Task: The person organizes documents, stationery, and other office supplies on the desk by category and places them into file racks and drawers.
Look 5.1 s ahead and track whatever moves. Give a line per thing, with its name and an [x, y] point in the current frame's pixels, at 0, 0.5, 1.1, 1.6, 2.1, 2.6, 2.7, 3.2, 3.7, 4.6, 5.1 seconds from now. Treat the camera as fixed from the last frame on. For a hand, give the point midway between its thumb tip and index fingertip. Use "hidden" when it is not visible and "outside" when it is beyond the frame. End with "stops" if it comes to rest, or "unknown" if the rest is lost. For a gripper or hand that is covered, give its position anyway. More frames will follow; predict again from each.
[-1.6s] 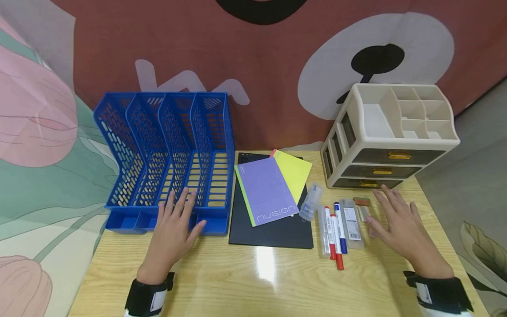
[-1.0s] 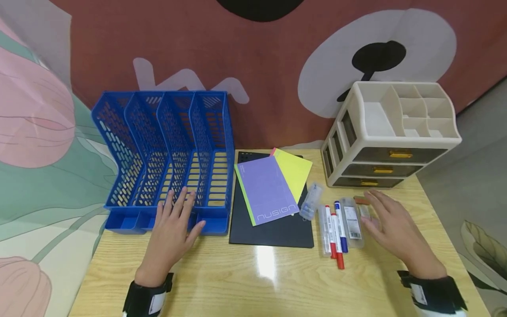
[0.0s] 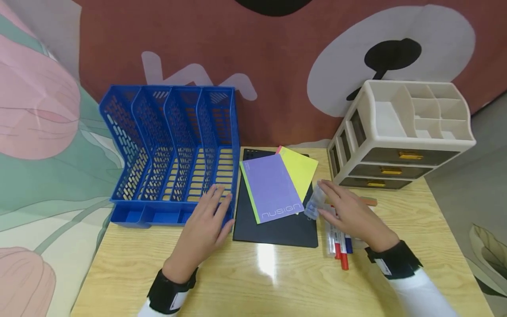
purple notebook with green spine: [271, 188] [271, 188] [270, 187] [271, 188] [270, 187] [272, 184] [272, 183] [275, 177] [275, 172] [273, 173] [263, 176]
left hand: [234, 209] [261, 211] [265, 206] [265, 204] [261, 198] [257, 194] [257, 193] [254, 186] [250, 183] [245, 176] [243, 185]
right hand: [321, 198] [306, 189] [294, 186] [291, 187] [291, 188] [294, 184] [294, 184] [295, 185] [295, 182] [295, 176] [288, 174]

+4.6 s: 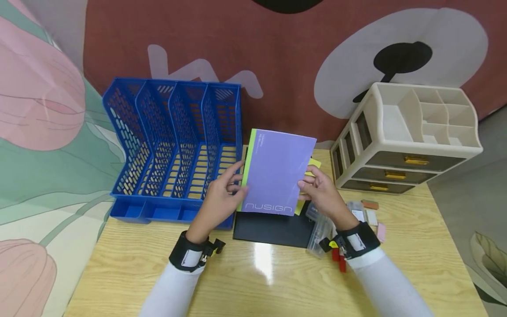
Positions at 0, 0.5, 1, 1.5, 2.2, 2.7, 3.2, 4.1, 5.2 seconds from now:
purple notebook with green spine: [276, 173] [267, 176] [261, 170] [231, 151] [202, 140] [212, 135] [214, 132] [223, 130] [230, 139]
left hand: [249, 174] [246, 184] [238, 187] [215, 178] [195, 166] [205, 157] [209, 154] [220, 152] [229, 155]
right hand: [299, 176] [291, 174] [295, 185] [312, 194] [327, 200] [332, 205] [340, 210] [349, 209] [356, 213]

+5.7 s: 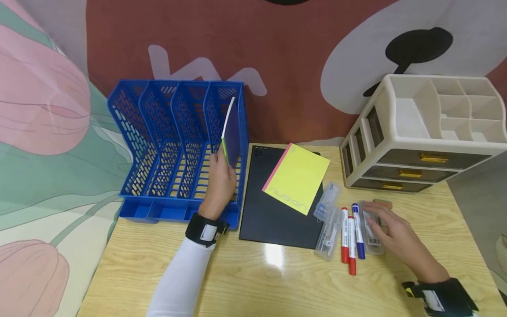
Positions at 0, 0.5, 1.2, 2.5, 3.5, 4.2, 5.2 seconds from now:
yellow notebook with pink spine: [296, 178] [296, 178] [296, 178] [298, 178] [296, 180] [297, 173] [294, 165]
left hand: [229, 153] [238, 155] [244, 166] [277, 183] [274, 184] [281, 178] [267, 177]
right hand: [367, 214] [373, 216] [365, 213] [314, 177] [320, 173] [321, 171] [317, 165]

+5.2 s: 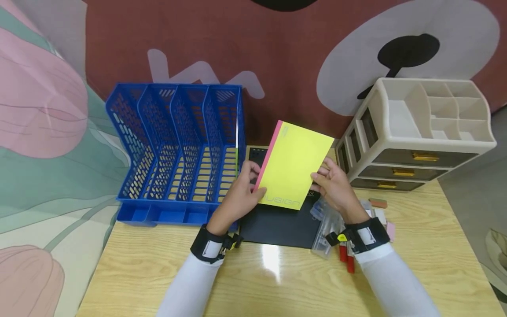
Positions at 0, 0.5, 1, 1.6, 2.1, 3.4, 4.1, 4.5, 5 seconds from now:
yellow notebook with pink spine: [292, 166] [282, 174] [278, 179] [258, 175] [218, 170] [202, 150] [218, 138] [224, 136] [230, 138]
left hand: [266, 178] [262, 178] [256, 190] [238, 190] [205, 192] [198, 170] [215, 155] [220, 152] [228, 155]
right hand: [314, 165] [306, 167] [303, 175] [303, 176] [319, 176] [325, 188] [335, 202] [336, 203] [339, 204]

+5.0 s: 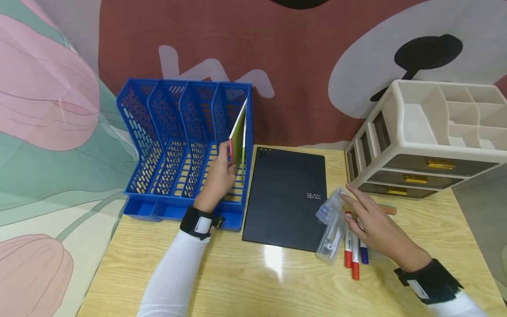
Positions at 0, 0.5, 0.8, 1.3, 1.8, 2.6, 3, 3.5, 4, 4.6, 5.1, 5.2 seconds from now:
left hand: [235, 154] [242, 157] [245, 158] [246, 157] [238, 162] [275, 190] [277, 193] [276, 194] [277, 192] [276, 191] [270, 186] [270, 185]
right hand: [346, 209] [350, 211] [350, 214] [351, 215] [348, 208] [324, 190] [321, 186] [322, 176] [332, 172] [330, 177] [332, 174] [333, 173]

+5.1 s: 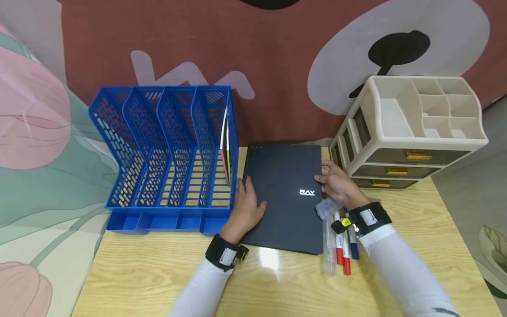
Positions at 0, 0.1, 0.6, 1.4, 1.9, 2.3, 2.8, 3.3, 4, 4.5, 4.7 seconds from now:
black folder: [282, 197] [282, 196] [285, 190] [286, 179] [285, 171] [282, 171] [279, 163] [279, 167] [271, 170] [263, 175] [250, 172]
left hand: [258, 188] [258, 187] [256, 179] [252, 173] [247, 171] [245, 176] [240, 178] [245, 183] [245, 203] [232, 206] [224, 205]
right hand: [318, 171] [319, 170] [323, 167] [322, 156] [327, 153] [326, 154] [308, 172] [313, 169] [308, 172] [302, 175] [305, 175]

